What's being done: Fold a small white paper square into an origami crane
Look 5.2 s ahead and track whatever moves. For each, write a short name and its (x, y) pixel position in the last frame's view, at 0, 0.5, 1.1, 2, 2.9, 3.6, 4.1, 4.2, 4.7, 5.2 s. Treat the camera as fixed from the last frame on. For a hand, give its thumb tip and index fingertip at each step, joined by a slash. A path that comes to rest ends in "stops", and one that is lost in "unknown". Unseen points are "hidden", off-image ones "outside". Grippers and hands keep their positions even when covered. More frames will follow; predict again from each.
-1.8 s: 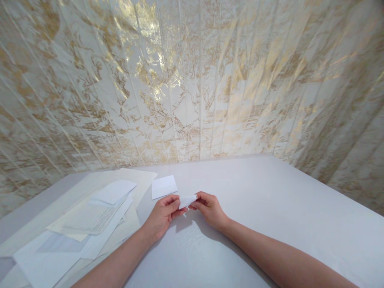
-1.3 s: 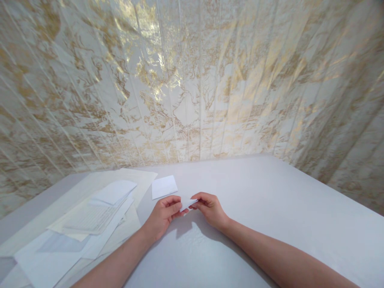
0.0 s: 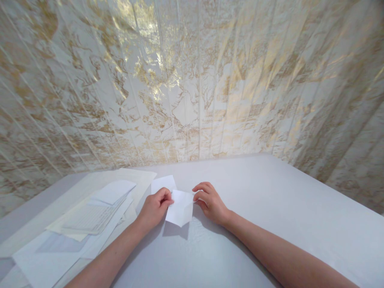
small white origami paper: (180, 208) (182, 213) (184, 207) (188, 206) (187, 207) (187, 208) (188, 208) (188, 208) stops
left hand: (171, 200)/(168, 203) (174, 204)/(176, 207) (182, 216)/(183, 205) (180, 215)/(183, 215) (178, 210)/(175, 217) (179, 210)/(174, 216) (180, 208)/(174, 212) (180, 208)/(175, 212) (199, 235)/(194, 212) (202, 252)/(193, 213)
right hand: (199, 200)/(195, 203) (197, 210)/(191, 214) (195, 214)/(194, 216) (197, 210)/(197, 214) (194, 204)/(198, 210) (195, 203)/(200, 208) (196, 202)/(199, 208) (196, 202)/(200, 208) (195, 203)/(200, 207) (199, 210)/(200, 202)

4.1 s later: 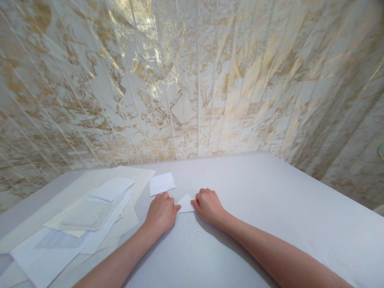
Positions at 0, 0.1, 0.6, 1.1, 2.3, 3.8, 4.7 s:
left hand: (178, 204)/(173, 209) (178, 205)/(174, 208) (197, 230)/(192, 208) (199, 247)/(192, 210) (169, 205)/(177, 208) (173, 206)/(171, 214) (182, 217)/(191, 207)
right hand: (194, 199)/(198, 205) (194, 199)/(198, 204) (193, 200)/(198, 204) (197, 206)/(198, 199) (194, 224)/(190, 201) (194, 199)/(192, 204) (193, 198)/(194, 201)

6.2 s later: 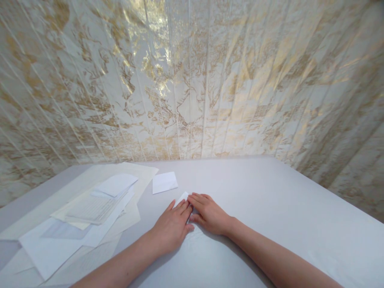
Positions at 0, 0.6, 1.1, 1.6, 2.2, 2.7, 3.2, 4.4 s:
left hand: (192, 226)/(194, 208) (173, 225)/(167, 226) (171, 210)/(170, 210) (175, 198)/(170, 200) (178, 197)/(171, 200) (176, 201)/(172, 193) (176, 201)/(173, 192) (177, 199)/(176, 190)
right hand: (191, 216)/(186, 200) (190, 222)/(186, 203) (195, 213)/(192, 189) (197, 202)/(197, 195) (200, 198)/(198, 193) (199, 194)/(200, 193) (198, 197)/(199, 192) (197, 195)/(197, 189)

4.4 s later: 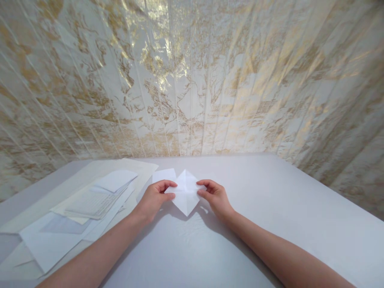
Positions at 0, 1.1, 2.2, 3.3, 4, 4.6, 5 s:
left hand: (176, 195)/(175, 186) (171, 194)/(181, 192) (175, 194)/(180, 190) (174, 194)/(177, 187) (174, 193)/(176, 188) (178, 194)/(177, 184) (177, 194)/(179, 190)
right hand: (196, 192)/(196, 185) (200, 194)/(193, 191) (201, 200)/(189, 191) (196, 203)/(184, 198) (195, 196)/(193, 191) (193, 198)/(192, 187) (193, 195)/(192, 191)

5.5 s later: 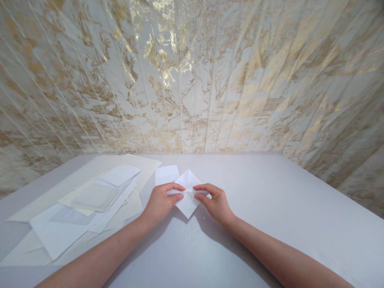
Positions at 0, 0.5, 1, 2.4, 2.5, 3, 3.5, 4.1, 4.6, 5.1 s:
small white origami paper: (188, 194) (188, 195) (185, 199) (187, 201) (187, 201) (187, 202) (188, 204) (188, 205) (188, 208) (196, 191)
left hand: (183, 195)/(184, 191) (183, 195)/(184, 190) (183, 194)/(180, 194) (179, 197)/(188, 193) (180, 197)/(188, 193) (182, 196)/(188, 197) (184, 197)/(188, 200) (185, 197)/(189, 191) (188, 200)/(187, 184) (194, 215)/(185, 175)
right hand: (196, 195)/(193, 190) (197, 193)/(194, 192) (192, 197)/(189, 198) (194, 198)/(189, 192) (193, 200)/(189, 191) (191, 200)/(191, 189) (193, 200)/(191, 204) (191, 199)/(191, 196) (190, 201)/(188, 204) (199, 187)/(202, 187)

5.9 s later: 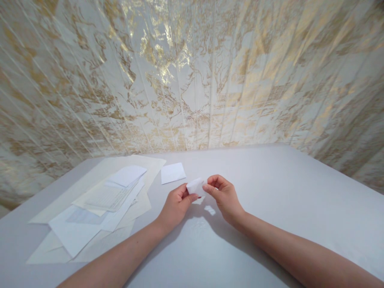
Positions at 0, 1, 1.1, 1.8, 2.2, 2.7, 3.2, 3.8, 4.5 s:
small white origami paper: (196, 188) (196, 192) (195, 193) (197, 189) (199, 189) (195, 192) (195, 199) (194, 204) (195, 191)
left hand: (197, 196)/(199, 191) (201, 198)/(201, 197) (201, 198)/(200, 197) (195, 191)/(193, 194) (200, 196)/(199, 193) (193, 195)/(193, 190) (194, 193)/(197, 193) (193, 198)/(197, 201) (195, 194)/(197, 192)
right hand: (204, 186)/(208, 186) (202, 186)/(207, 191) (201, 187)/(206, 193) (198, 191)/(203, 193) (200, 189)/(205, 193) (199, 193)/(203, 191) (200, 193)/(202, 195) (198, 199)/(200, 202) (201, 191)/(204, 192)

